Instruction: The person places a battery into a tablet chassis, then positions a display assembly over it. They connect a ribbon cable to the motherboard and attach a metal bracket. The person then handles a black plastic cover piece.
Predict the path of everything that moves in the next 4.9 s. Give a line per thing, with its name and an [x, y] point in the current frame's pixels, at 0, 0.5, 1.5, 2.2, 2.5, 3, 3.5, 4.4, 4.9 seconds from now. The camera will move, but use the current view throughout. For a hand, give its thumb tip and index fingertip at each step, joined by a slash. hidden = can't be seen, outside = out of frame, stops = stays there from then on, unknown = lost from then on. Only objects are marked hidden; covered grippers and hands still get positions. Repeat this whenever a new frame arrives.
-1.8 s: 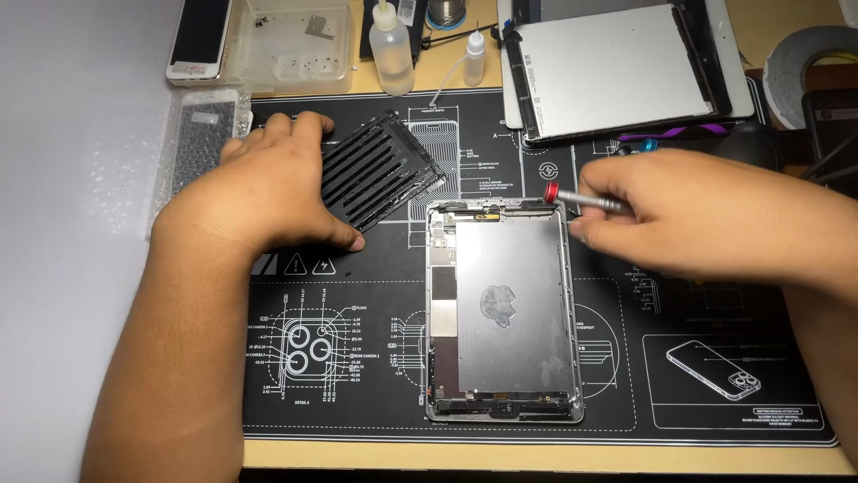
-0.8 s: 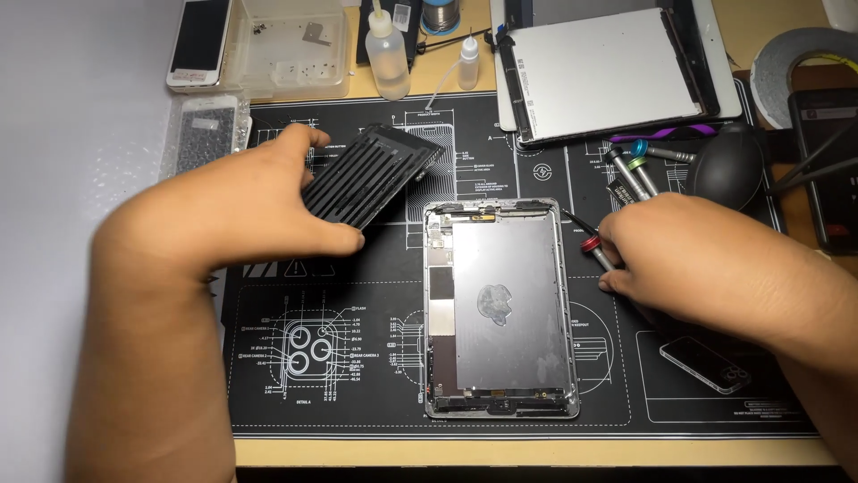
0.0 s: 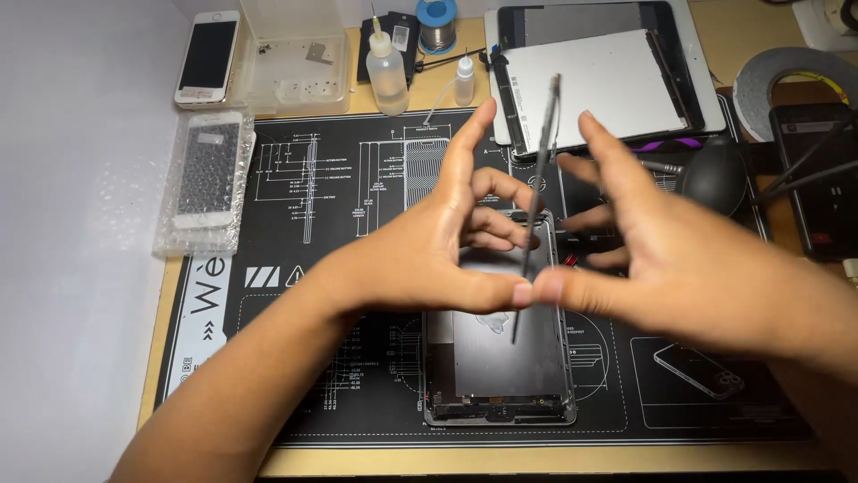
flat black tablet battery: [536, 208] [512, 200] [496, 198] [508, 206] [474, 174] [457, 164] [498, 231] [501, 323] [503, 308]
left hand: [527, 292]/[494, 102] [461, 279]/[540, 161] [465, 268]/[525, 174] [488, 285]/[544, 190] [441, 242]/[519, 146] [408, 229]/[515, 134] [423, 298]/[526, 227] [431, 223]/[439, 215] [431, 237]/[432, 210]
right hand: [528, 292]/[586, 110] [531, 372]/[560, 181] [526, 195]/[530, 194] [544, 188]/[556, 193] [583, 149]/[618, 182] [525, 310]/[558, 249] [572, 279]/[551, 275] [544, 401]/[514, 378] [542, 392]/[512, 369]

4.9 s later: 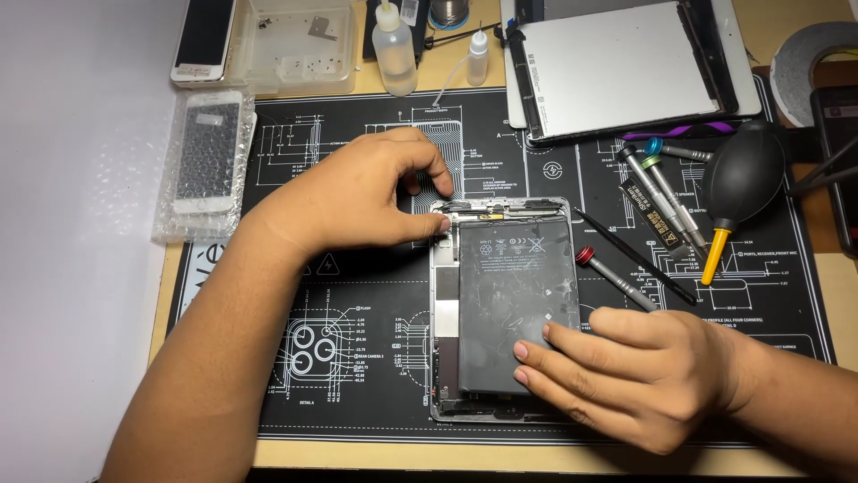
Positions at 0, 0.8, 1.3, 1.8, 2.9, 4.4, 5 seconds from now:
left hand: [441, 227]/[442, 198] [463, 245]/[462, 197] [464, 255]/[458, 204] [463, 252]/[459, 203] [465, 256]/[460, 200] stops
right hand: [558, 397]/[526, 370] [537, 391]/[528, 370] [542, 399]/[525, 369] stops

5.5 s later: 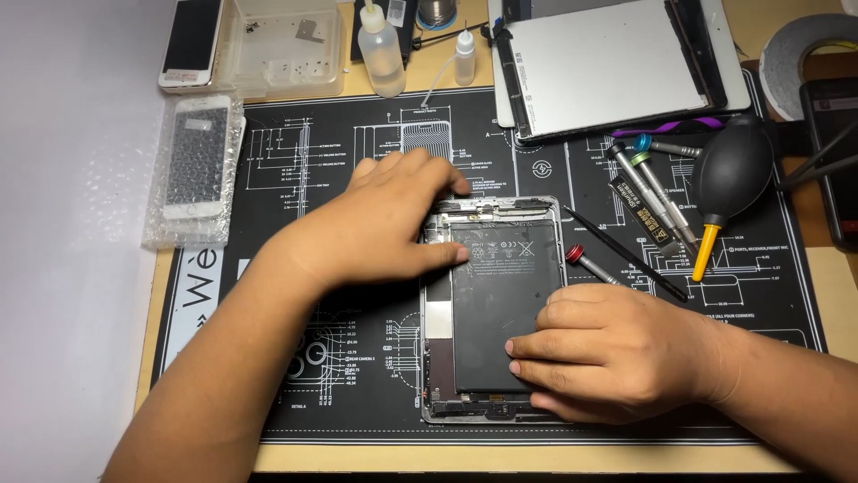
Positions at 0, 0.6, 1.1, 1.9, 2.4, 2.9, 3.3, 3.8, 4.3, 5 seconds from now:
left hand: [466, 254]/[464, 195] [472, 402]/[491, 226] [473, 402]/[493, 224] [440, 212]/[425, 207] [426, 203]/[422, 208] [427, 204]/[424, 206] [428, 203]/[424, 205] [426, 202]/[424, 206] [428, 203]/[425, 206] [424, 197]/[424, 203]
right hand: [529, 398]/[514, 366] [528, 403]/[513, 371] [548, 359]/[530, 339] [553, 463]/[471, 317] [491, 383]/[461, 257] [478, 363]/[450, 258] [467, 356]/[447, 259] [465, 347]/[449, 261] [452, 347]/[449, 247] [458, 346]/[449, 257]

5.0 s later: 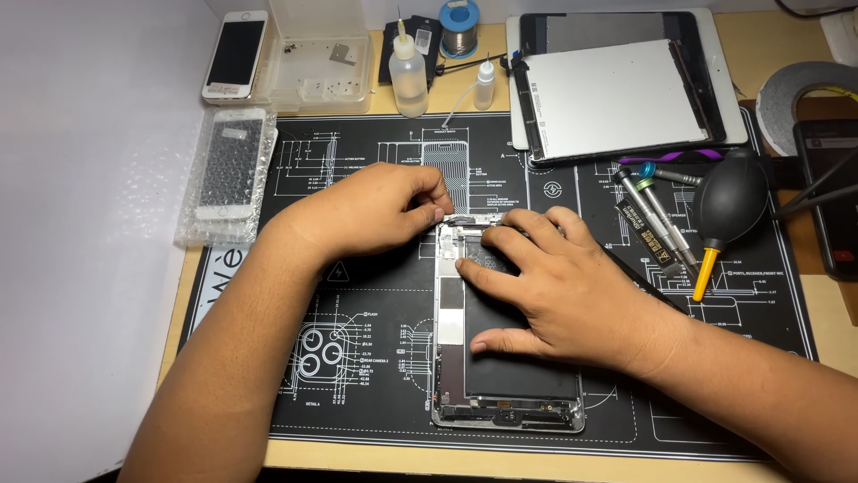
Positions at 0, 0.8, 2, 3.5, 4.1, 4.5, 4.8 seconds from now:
silver-backed LCD panel: [614, 99] [614, 99] [614, 99] [634, 97] [672, 66] [739, 53] [683, 77]
left hand: [442, 210]/[441, 216] [448, 223]/[441, 220] [448, 205]/[433, 217] [591, 181]/[600, 52] [644, 151]/outside [705, 159]/outside [672, 207]/[585, 57]
right hand: [470, 351]/[465, 267] [472, 354]/[466, 270] [469, 341]/[469, 264] [474, 343]/[472, 272] [475, 344]/[472, 269] [475, 338]/[475, 263] [511, 285]/[531, 274]

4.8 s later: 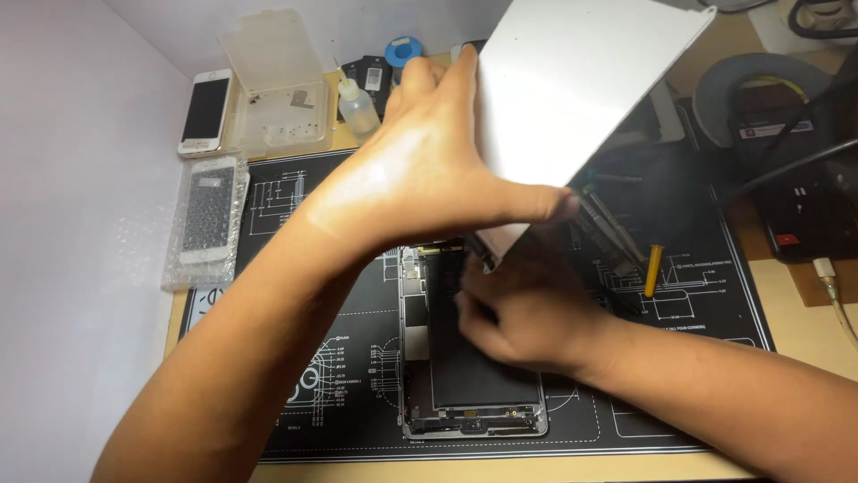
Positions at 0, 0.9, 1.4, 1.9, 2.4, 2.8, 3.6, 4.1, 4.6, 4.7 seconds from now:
silver-backed LCD panel: [563, 101] [395, 170] [406, 187] [417, 178] [416, 180] [427, 177] [366, 179] [296, 243] [303, 267] [305, 267]
black-framed digitizer glass: hidden [500, 122] [500, 122] [500, 122] [500, 122] [500, 122] [500, 122] [548, 111] [539, 115] [540, 116]
left hand: [567, 217]/[490, 87] [492, 251]/[310, 116] [503, 253]/[319, 154] [397, 218]/[367, 138] [361, 198]/[370, 150] [374, 202]/[379, 155] [449, 250]/[290, 134] [359, 281]/[255, 187] [355, 306]/[268, 221] [356, 305]/[269, 219]
right hand: [458, 298]/[477, 287] [520, 269]/[550, 160] [483, 276]/[527, 138] [481, 174]/[508, 126] [572, 109]/[550, 51] [594, 111]/[559, 52] [540, 165]/[511, 74] [552, 98]/[653, 64] [557, 166]/[630, 15] [569, 183]/[604, 14]

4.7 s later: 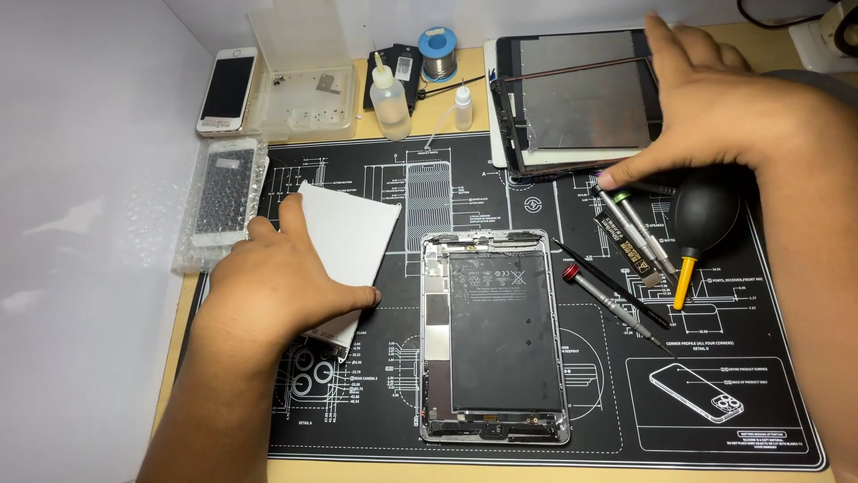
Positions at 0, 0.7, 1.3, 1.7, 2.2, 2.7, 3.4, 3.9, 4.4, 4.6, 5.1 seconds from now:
black-framed digitizer glass: [583, 115] [585, 117] [589, 114] [590, 110] [591, 111] [592, 114] [581, 110] [582, 97] [576, 80] [538, 120] [481, 156]
black-capped silver screwdriver: [627, 229] [598, 238] stops
left hand: [377, 298]/[290, 204] [383, 297]/[292, 204] [384, 296]/[294, 200] [386, 291]/[295, 200] [388, 293]/[297, 200] [441, 199]/[401, 188] [477, 133]/[491, 134] [487, 129]/[497, 135] [452, 127]/[495, 128] [422, 122]/[475, 107] [400, 145]/[433, 143]
right hand: [606, 187]/[656, 15] [570, 202]/[545, 42] [565, 193]/[535, 56] [570, 196]/[534, 45] [574, 183]/[538, 44] [562, 179]/[535, 38] [547, 171]/[537, 40] [554, 179]/[553, 19] [556, 182]/outside [540, 220]/[497, 22] [483, 240]/[453, 34]

